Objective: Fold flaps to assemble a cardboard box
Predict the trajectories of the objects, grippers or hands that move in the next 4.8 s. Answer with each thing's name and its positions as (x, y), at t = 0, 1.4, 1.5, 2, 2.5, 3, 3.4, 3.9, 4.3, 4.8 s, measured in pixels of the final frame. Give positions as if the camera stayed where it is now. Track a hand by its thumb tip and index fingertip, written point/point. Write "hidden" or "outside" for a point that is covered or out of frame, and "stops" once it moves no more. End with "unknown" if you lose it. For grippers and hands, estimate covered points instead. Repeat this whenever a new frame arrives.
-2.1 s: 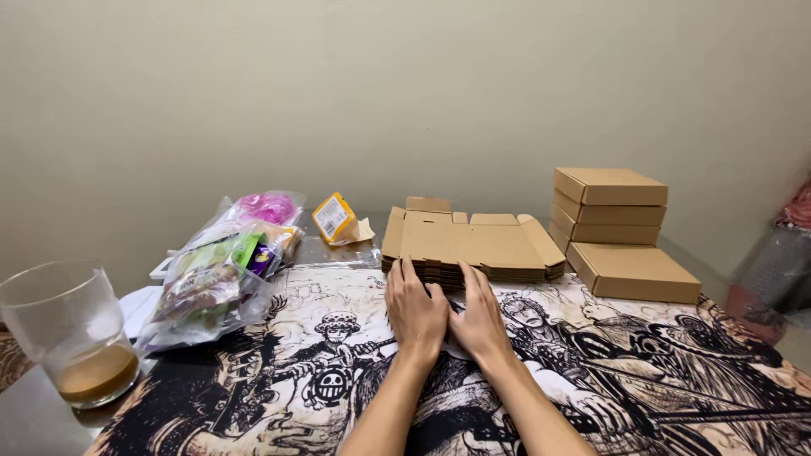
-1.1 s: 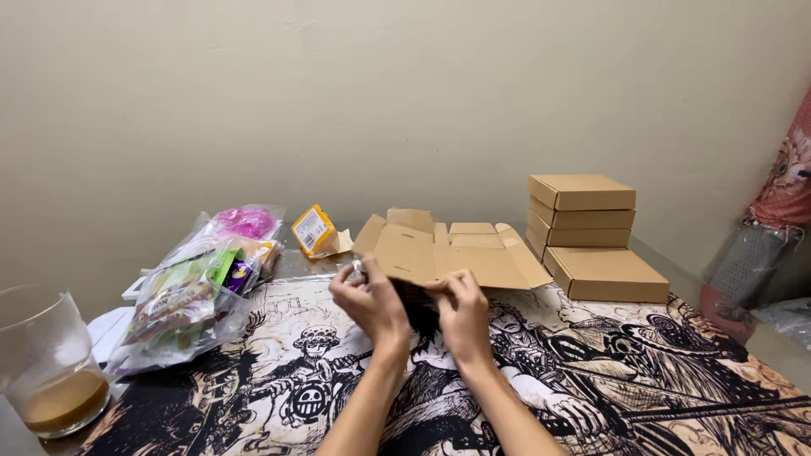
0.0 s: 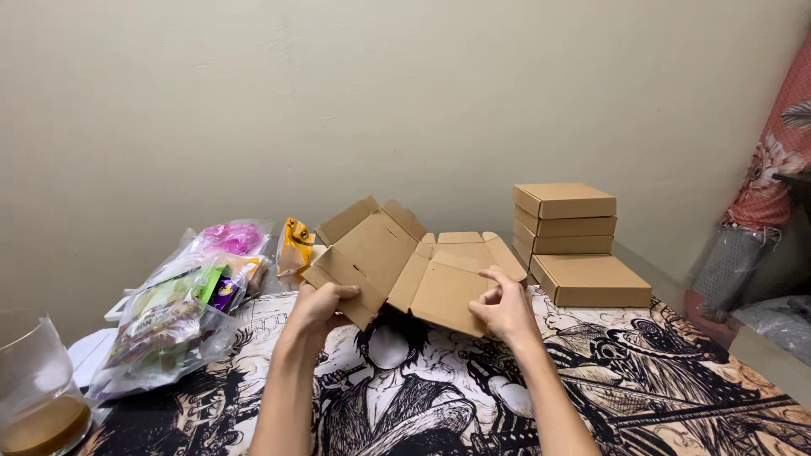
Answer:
flat brown cardboard box blank: (412, 270) (418, 306) (416, 303) (404, 254) (409, 243) (425, 248) (420, 255) stops
left hand: (361, 291)/(342, 277) (352, 309)/(341, 291) (354, 298)/(342, 283) (329, 255)/(318, 248) (437, 294)/(417, 288) (408, 302)/(408, 298) (409, 305)/(406, 301) stops
right hand: (469, 309)/(477, 274) (466, 315)/(509, 262) (479, 305)/(522, 259) (495, 285)/(501, 276) (487, 293)/(501, 280) (482, 290)/(504, 302) stops

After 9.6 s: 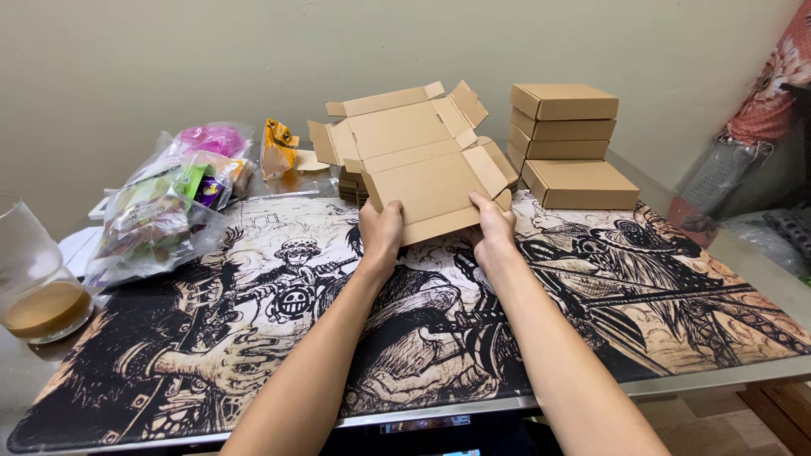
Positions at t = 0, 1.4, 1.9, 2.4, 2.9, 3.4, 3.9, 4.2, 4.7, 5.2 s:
flat brown cardboard box blank: (412, 157) (412, 158) (411, 158) (411, 158) (415, 189) (418, 198) (407, 202) stops
left hand: (400, 204)/(395, 200) (399, 204)/(394, 200) (399, 205)/(395, 201) (398, 205)/(393, 200) (393, 238)/(380, 228) (382, 276)/(383, 263) (384, 307)/(374, 274) (386, 306)/(377, 279) (374, 293)/(396, 261) (370, 290)/(371, 281)
right hand: (469, 190)/(495, 204) (469, 191)/(493, 205) (470, 191)/(495, 206) (469, 192)/(495, 206) (481, 239)/(484, 243) (488, 287)/(480, 301) (482, 289)/(468, 290) (489, 286)/(472, 278) (506, 277)/(497, 260) (525, 266)/(492, 256)

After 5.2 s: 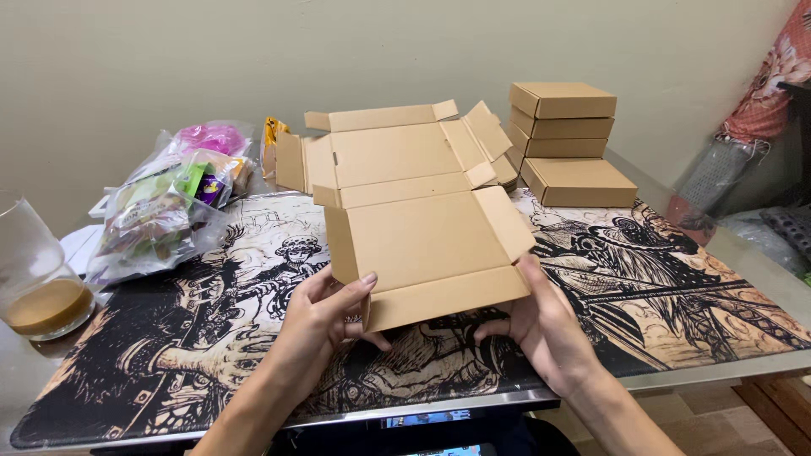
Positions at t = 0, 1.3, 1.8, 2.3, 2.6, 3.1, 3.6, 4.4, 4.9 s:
flat brown cardboard box blank: (408, 195) (410, 198) (411, 198) (435, 209) (438, 212) (441, 217) (441, 225) stops
left hand: (373, 283)/(373, 275) (383, 286)/(387, 271) (379, 286)/(379, 278) (389, 296)/(393, 285) (388, 298)/(395, 286) (387, 294)/(389, 284) (373, 274)/(377, 237) (378, 282)/(375, 240) (369, 273)/(367, 230)
right hand: (526, 259)/(492, 251) (515, 269)/(494, 264) (533, 256)/(494, 245) (541, 251)/(504, 251) (536, 251)/(497, 256) (533, 257)/(503, 254) (530, 258)/(499, 254) (522, 264)/(490, 255) (520, 268)/(495, 267)

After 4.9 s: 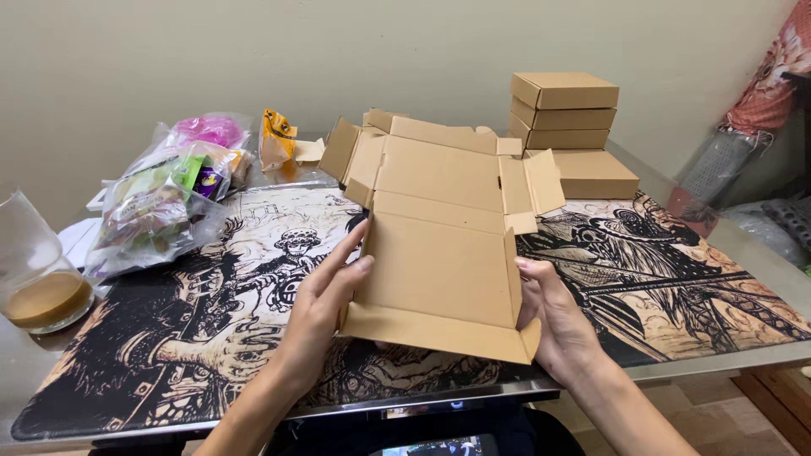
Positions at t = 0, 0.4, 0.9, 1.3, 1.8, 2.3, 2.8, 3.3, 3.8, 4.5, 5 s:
flat brown cardboard box blank: (438, 215) (448, 210) (436, 228) (445, 238) (432, 222) (448, 229) (459, 223) (420, 214) (429, 218) (424, 217) (377, 231)
left hand: (367, 265)/(365, 222) (393, 287)/(377, 265) (354, 271)/(341, 272) (354, 258)/(367, 262) (344, 270)/(349, 276) (367, 285)/(368, 265) (389, 297)/(394, 279) (327, 266)/(331, 269) (331, 267)/(344, 261) (455, 336)/(450, 286) (436, 299)/(417, 301)
right hand: (520, 260)/(495, 259) (511, 267)/(485, 256) (526, 253)/(507, 244) (517, 257)/(502, 253) (517, 256)/(504, 249) (514, 260)/(501, 247) (515, 257)/(509, 248) (528, 267)/(511, 261) (525, 249)/(515, 238) (506, 260)/(497, 254) (456, 283)/(445, 273)

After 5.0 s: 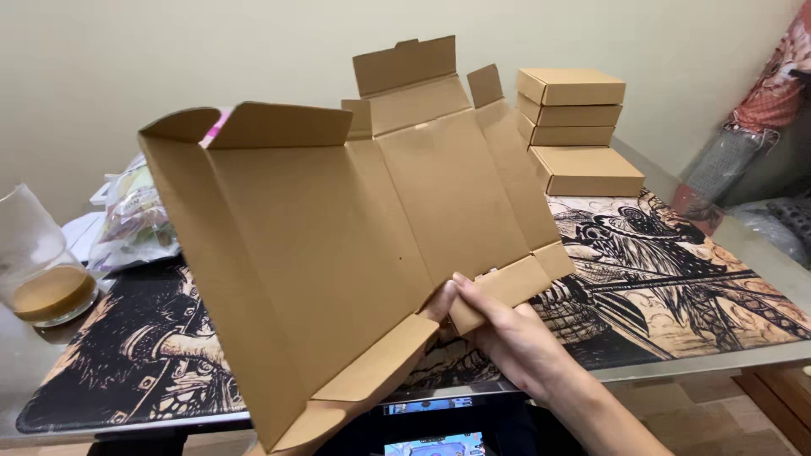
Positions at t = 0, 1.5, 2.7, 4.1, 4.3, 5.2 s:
flat brown cardboard box blank: (380, 228) (346, 200) (356, 208) (348, 203) (338, 198) (349, 194)
left hand: (439, 297)/(420, 299) (399, 271)/(403, 265) (406, 275)/(413, 263) (398, 262)/(392, 259) (393, 260)/(386, 262) (401, 270)/(396, 276)
right hand: (459, 280)/(448, 270) (443, 312)/(434, 274) (437, 322)/(434, 280) (518, 267)/(522, 246) (490, 274)/(489, 248) (494, 274)/(491, 261)

